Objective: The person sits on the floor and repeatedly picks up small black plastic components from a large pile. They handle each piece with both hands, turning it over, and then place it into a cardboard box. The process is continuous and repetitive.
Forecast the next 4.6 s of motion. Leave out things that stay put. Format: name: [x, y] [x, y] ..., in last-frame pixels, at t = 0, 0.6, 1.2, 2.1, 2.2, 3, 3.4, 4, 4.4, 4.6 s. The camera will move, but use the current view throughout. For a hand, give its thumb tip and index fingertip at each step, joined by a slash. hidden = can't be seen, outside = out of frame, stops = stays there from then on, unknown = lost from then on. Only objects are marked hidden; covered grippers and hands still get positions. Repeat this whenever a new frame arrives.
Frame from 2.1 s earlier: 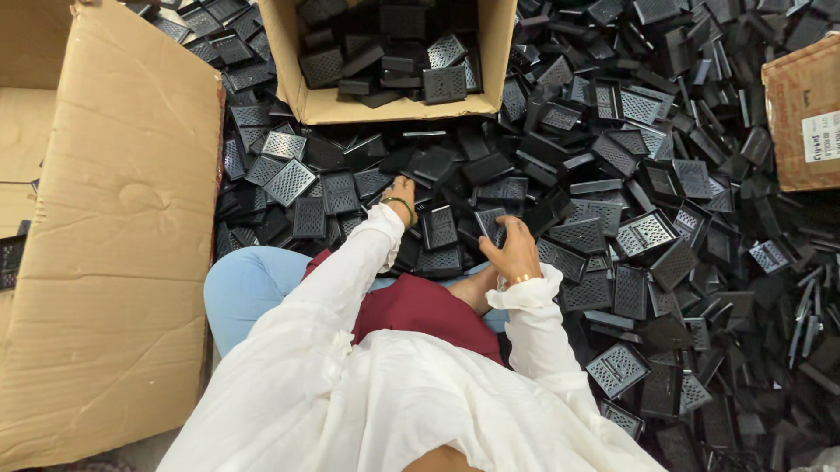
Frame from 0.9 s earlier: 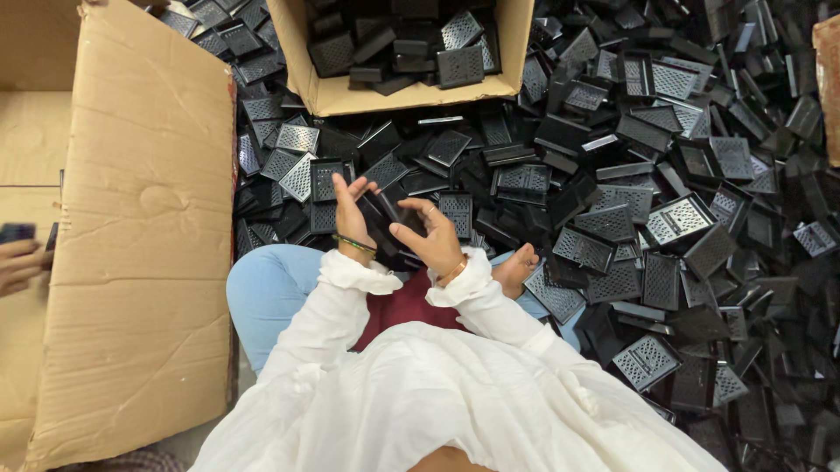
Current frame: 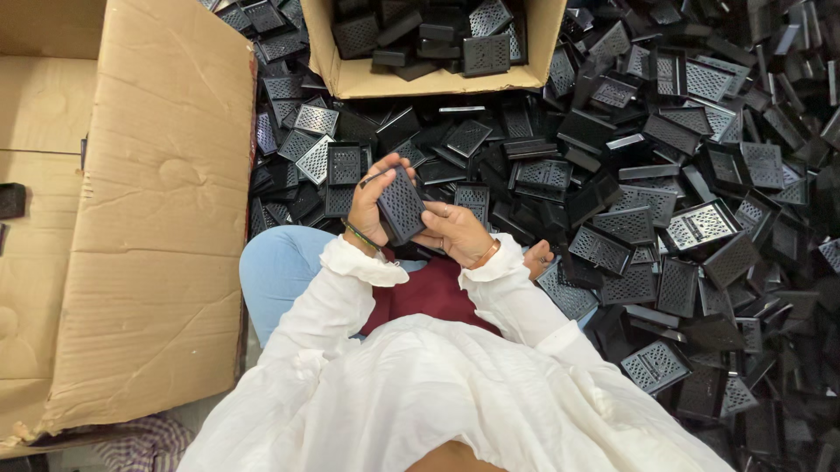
black perforated plastic case half: [402, 205] [401, 186] hidden hidden hidden hidden hidden hidden hidden hidden
black plastic case half: hidden hidden hidden [467, 132] [423, 161] [409, 207] [389, 197] [405, 218] hidden hidden
black perforated plastic case half: hidden hidden hidden hidden [473, 228] [441, 209] [418, 208] [417, 224] [421, 202] [413, 210]
left hand: [388, 174]/[395, 159] [405, 216]/[399, 203] [401, 165]/[393, 155] [469, 146]/[459, 130] [426, 179]/[422, 151] [420, 231]/[408, 182] [358, 170]/[390, 161] [407, 186]/[404, 173] [426, 229]/[418, 209] [419, 240]/[415, 225]
right hand: [427, 216]/[414, 204] [423, 201]/[421, 201] [460, 202]/[456, 169] [466, 264]/[477, 230] [464, 244]/[476, 217] [424, 226]/[439, 197] [407, 230]/[417, 200] [417, 227]/[418, 195] [444, 221]/[437, 213] [437, 224]/[432, 217]

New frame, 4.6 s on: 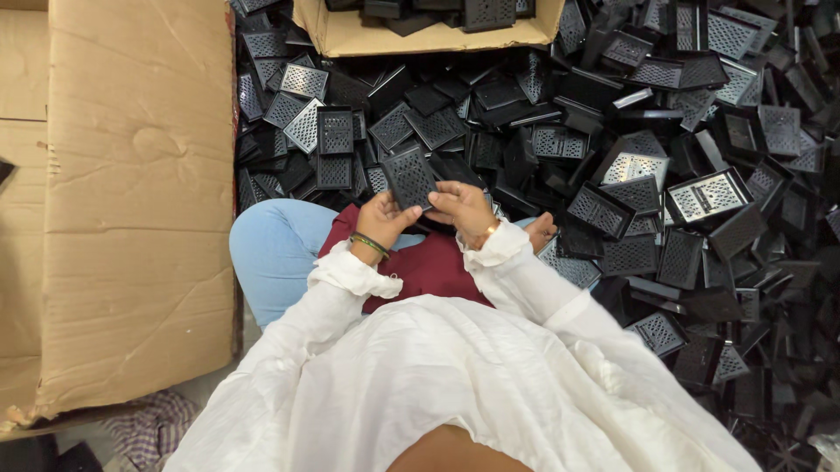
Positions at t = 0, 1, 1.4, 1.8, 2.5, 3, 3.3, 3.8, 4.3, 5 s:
black plastic case half: hidden hidden hidden hidden hidden [467, 89] [420, 115] [393, 150] [404, 173] [401, 176]
black perforated plastic case half: hidden hidden hidden hidden hidden [529, 91] [550, 177] hidden hidden hidden
left hand: [417, 210]/[412, 193] [507, 98]/[504, 81] [613, 26]/outside [598, 64]/[579, 12] [533, 143]/[527, 124] [479, 110]/[455, 65] [409, 112]/[414, 101] [368, 132]/[369, 112] [354, 134]/[385, 136] [359, 135]/[406, 125]
right hand: [435, 193]/[430, 185] [536, 150]/[534, 147] [628, 158]/[649, 124] outside [557, 109]/[555, 83] [535, 97]/[544, 81] [552, 171]/[556, 155] [552, 195]/[575, 167] [428, 195]/[424, 186] [438, 173]/[448, 155]

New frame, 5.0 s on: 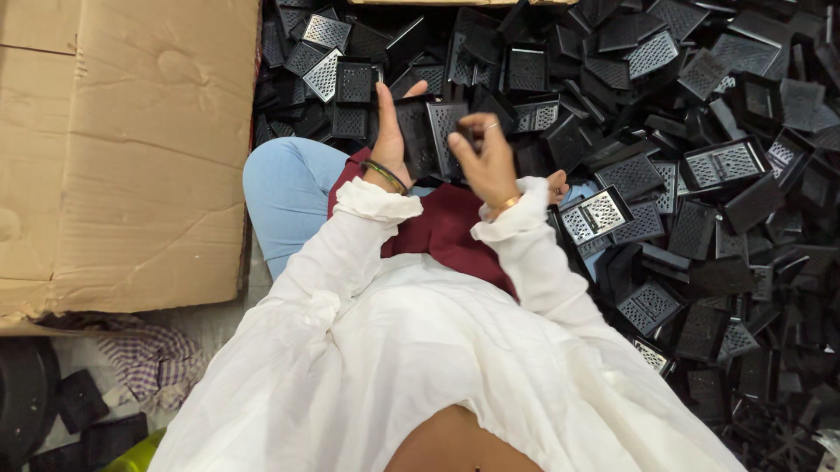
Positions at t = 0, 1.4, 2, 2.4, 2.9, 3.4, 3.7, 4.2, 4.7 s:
black plastic case half: [415, 138] [413, 162] hidden hidden hidden hidden hidden hidden hidden
black perforated plastic case half: [449, 139] [425, 155] hidden hidden hidden hidden hidden hidden hidden
black plastic case half with metal grater: hidden hidden hidden [370, 96] [359, 128] [416, 167] [398, 143] [417, 138] [409, 133]
black perforated plastic case half: hidden hidden hidden hidden hidden [453, 54] [452, 63] [433, 124] [426, 121]
left hand: [376, 92]/[423, 87] [417, 140]/[424, 115] [350, 29]/[327, 23] [382, 95]/[351, 70] [325, 115]/[348, 90] [379, 133]/[424, 113] [391, 100]/[396, 99] [398, 90]/[429, 107] [369, 77]/[417, 78]
right hand: [452, 136]/[463, 120] [454, 175]/[452, 150] outside [436, 80]/[463, 60] [466, 92]/[472, 79] [435, 90]/[456, 69] [465, 69]/[463, 56] [419, 154]/[444, 109] [417, 148]/[430, 110]

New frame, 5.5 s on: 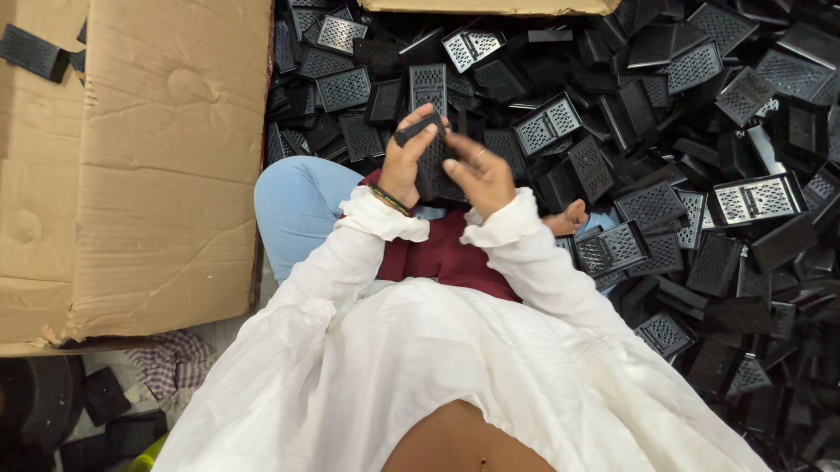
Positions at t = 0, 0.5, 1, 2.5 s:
black perforated plastic case half: [434, 157] [491, 6] hidden hidden
black perforated plastic case half: [428, 88] [428, 88] [422, 92] [467, 135]
black plastic case half: hidden hidden [397, 100] [451, 100]
left hand: [432, 125]/[432, 102] [380, 83]/[379, 80] [415, 105]/[384, 84] [445, 106]/[448, 103]
right hand: [447, 165]/[448, 135] [502, 26]/[511, 18] [413, 118]/[435, 67] [452, 144]/[485, 105]

